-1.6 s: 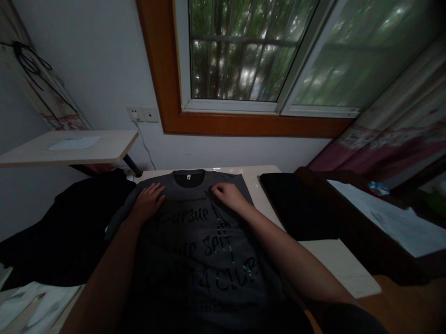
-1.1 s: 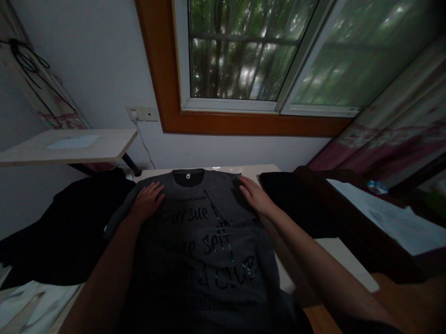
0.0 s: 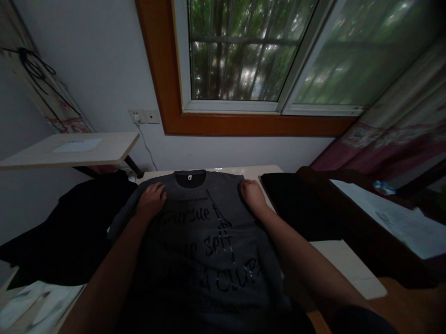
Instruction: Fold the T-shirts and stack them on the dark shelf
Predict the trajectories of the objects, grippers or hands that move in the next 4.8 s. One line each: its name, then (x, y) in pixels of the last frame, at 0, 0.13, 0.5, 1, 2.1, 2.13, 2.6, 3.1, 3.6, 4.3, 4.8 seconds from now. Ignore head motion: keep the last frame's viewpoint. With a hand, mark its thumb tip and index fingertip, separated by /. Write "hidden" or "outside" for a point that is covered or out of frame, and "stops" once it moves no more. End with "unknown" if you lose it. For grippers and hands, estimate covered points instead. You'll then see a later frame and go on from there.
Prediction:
dark gray T-shirt with black lettering: (201, 255) (201, 253) (202, 243) (202, 238) (202, 241) stops
left hand: (165, 193)/(166, 186) (165, 191)/(166, 184) (169, 185)/(169, 178) (171, 182)/(171, 175) (167, 203)/(167, 193) (167, 203)/(167, 193) (169, 205)/(170, 195) (176, 209)/(179, 199) (175, 209)/(179, 197) (171, 205)/(174, 196) (169, 205)/(173, 196)
right hand: (243, 186)/(241, 189) (243, 184)/(242, 187) (242, 177)/(240, 179) (241, 174)/(238, 175) (242, 206)/(238, 198) (244, 207)/(240, 200) (242, 217)/(238, 208) (235, 223)/(231, 208) (206, 222)/(203, 205) (218, 211)/(210, 206) (249, 192)/(247, 185)

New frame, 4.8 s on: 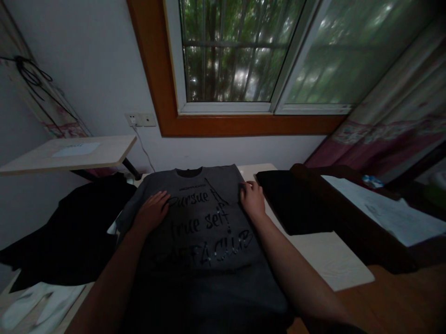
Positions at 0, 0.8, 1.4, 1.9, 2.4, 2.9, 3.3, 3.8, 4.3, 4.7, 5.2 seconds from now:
dark gray T-shirt with black lettering: (200, 239) (200, 242) (201, 242) (201, 241) (201, 242) (202, 251) stops
left hand: (168, 205)/(171, 196) (166, 211)/(169, 205) (158, 222)/(160, 214) (163, 247)/(163, 241) (161, 244)/(165, 244) (160, 267)/(165, 267) (164, 248)/(169, 246) (118, 218)/(116, 224) (160, 226)/(165, 217) (134, 217)/(130, 211) (139, 210)/(141, 207)
right hand: (244, 190)/(242, 183) (245, 194)/(249, 190) (246, 198)/(249, 192) (253, 206)/(249, 197) (254, 206)/(250, 198) (265, 217)/(256, 204) (263, 218)/(258, 204) (221, 204)/(220, 201) (198, 205)/(194, 203) stops

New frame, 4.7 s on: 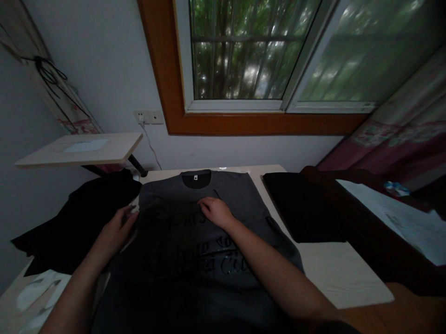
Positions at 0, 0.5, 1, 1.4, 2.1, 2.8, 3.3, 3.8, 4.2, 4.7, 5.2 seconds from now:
left hand: (137, 213)/(134, 207) (142, 207)/(144, 204) (172, 222)/(184, 210) (149, 239)/(154, 229) (141, 222)/(138, 225) (159, 192)/(161, 189) (161, 184)/(164, 184) (157, 183)/(157, 179) (155, 193)/(150, 194) (150, 193)/(146, 195) (153, 186)/(153, 184)
right hand: (203, 206)/(197, 204) (202, 206)/(196, 205) (203, 199)/(198, 191) (198, 211)/(198, 190) (200, 210)/(196, 195) (200, 210)/(196, 195) (199, 210)/(195, 195) (194, 218)/(188, 209) (194, 219)/(188, 209) stops

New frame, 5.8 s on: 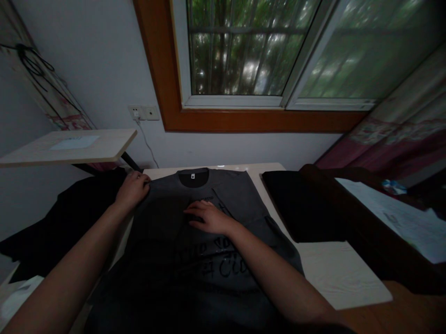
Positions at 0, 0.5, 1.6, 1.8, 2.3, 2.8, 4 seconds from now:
left hand: (148, 185)/(150, 181) (145, 240)/(147, 228) (164, 216)/(167, 203) (169, 202)/(164, 192) (165, 202)/(159, 190) (166, 196)/(157, 185) (176, 220)/(175, 203)
right hand: (190, 225)/(184, 214) (191, 224)/(184, 214) (191, 224)/(184, 216) (191, 223)/(185, 216) (194, 217)/(187, 213) stops

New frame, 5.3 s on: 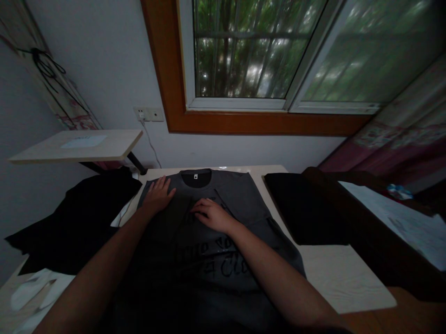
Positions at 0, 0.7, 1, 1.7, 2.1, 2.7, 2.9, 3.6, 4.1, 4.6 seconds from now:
left hand: (174, 190)/(169, 180) (178, 189)/(179, 178) (178, 188)/(178, 177) (178, 188)/(178, 177) (177, 189)/(178, 179) (172, 229)/(179, 211) (173, 229)/(179, 211) (171, 248)/(181, 228) (130, 244)/(144, 229) (131, 244)/(142, 235)

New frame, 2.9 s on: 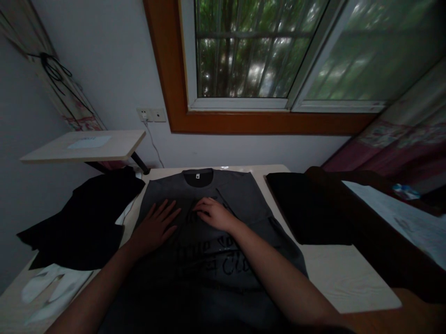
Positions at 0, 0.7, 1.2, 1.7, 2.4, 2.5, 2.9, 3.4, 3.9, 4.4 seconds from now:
left hand: (175, 228)/(181, 210) (174, 245)/(183, 226) (134, 241)/(147, 227) (135, 242)/(146, 232) (140, 240)/(149, 230) (140, 239)/(148, 229) (139, 236)/(146, 228) (140, 232)/(144, 225) (142, 223)/(145, 216) (146, 205)/(146, 195)
right hand: (199, 214)/(192, 211) (199, 213)/(192, 211) (198, 214)/(192, 211) (199, 215)/(192, 212) (199, 214)/(192, 211) (199, 214)/(193, 212) (199, 214)/(193, 212) (199, 214)/(193, 212) (215, 197)/(208, 195) (255, 190)/(258, 183)

